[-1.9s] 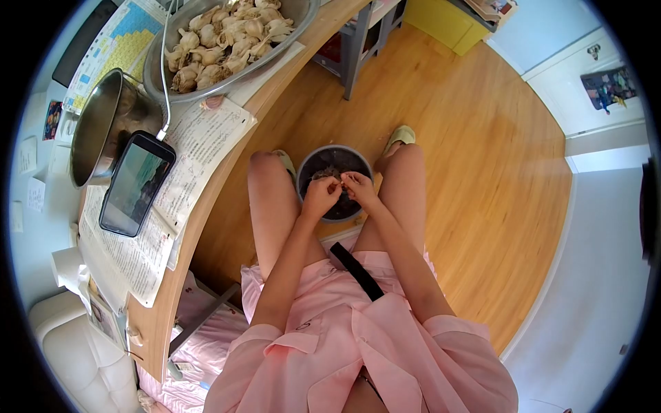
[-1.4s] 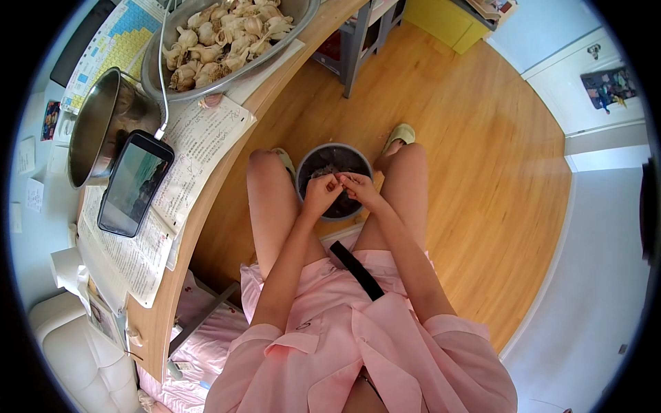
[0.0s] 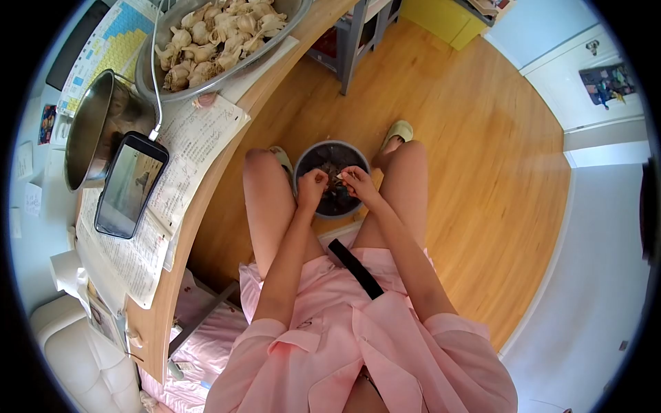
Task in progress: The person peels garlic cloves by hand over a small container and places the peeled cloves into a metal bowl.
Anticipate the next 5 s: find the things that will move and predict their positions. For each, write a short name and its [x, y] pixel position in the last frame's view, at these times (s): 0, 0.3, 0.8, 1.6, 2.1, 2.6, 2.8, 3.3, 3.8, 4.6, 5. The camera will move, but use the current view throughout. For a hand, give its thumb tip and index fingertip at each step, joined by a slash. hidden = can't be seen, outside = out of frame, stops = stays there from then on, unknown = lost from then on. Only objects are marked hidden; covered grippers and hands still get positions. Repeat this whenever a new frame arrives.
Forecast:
left hand: [328, 175]/[327, 176] [333, 172]/[334, 171] [333, 171]/[334, 168] [332, 172]/[332, 170] [330, 173]/[328, 169] [336, 171]/[334, 169] [339, 174]/[337, 171] [337, 178]/[335, 176] stops

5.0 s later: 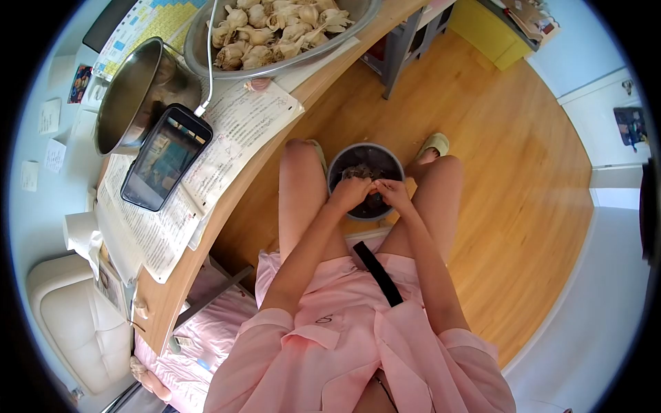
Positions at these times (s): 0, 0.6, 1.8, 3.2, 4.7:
left hand: [372, 186]/[365, 188] [366, 181]/[362, 183] [370, 176]/[370, 172] stops
right hand: [377, 181]/[372, 185] [374, 176]/[370, 180] [381, 175]/[374, 179] stops

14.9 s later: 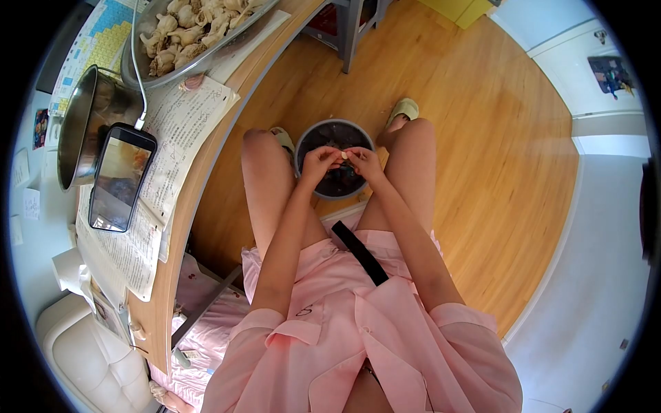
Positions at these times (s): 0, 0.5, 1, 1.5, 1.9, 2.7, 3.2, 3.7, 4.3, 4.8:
garlic clove: [344, 155] [343, 156] [349, 151] [343, 155] [310, 175] hidden hidden hidden hidden hidden
garlic clove: hidden hidden hidden hidden hidden [340, 166] [342, 151] [336, 154] stops
left hand: [337, 152]/[339, 152] [338, 148]/[339, 152] [334, 146]/[338, 145] [339, 150]/[342, 151] [313, 182]/[315, 169] [321, 165]/[321, 159] [339, 155]/[340, 147] [334, 155]/[331, 155] [327, 148]/[329, 150] [328, 148]/[333, 147]
right hand: [346, 151]/[344, 151] [346, 150]/[343, 152] [354, 148]/[351, 150] [347, 147]/[345, 148] [346, 145]/[345, 157] [344, 157]/[337, 150] [343, 150]/[341, 141] [338, 149]/[328, 158] stops

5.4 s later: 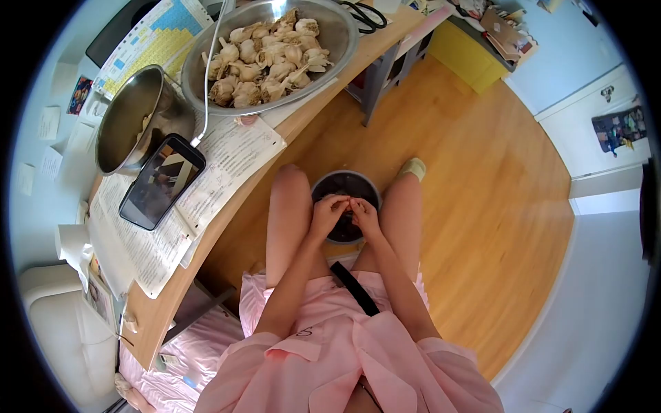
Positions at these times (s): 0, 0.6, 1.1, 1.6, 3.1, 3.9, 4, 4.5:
left hand: [347, 201]/[347, 198] [335, 215]/[332, 213] [335, 224]/[331, 225] [341, 212]/[336, 213] [345, 204]/[350, 195] [349, 210]/[351, 213] [350, 210]/[349, 213] [351, 209]/[356, 220]
right hand: [352, 200]/[347, 201] [345, 203]/[347, 206] [341, 209]/[344, 213] [350, 204]/[348, 208] [359, 206]/[361, 197] [362, 205]/[362, 203] stops

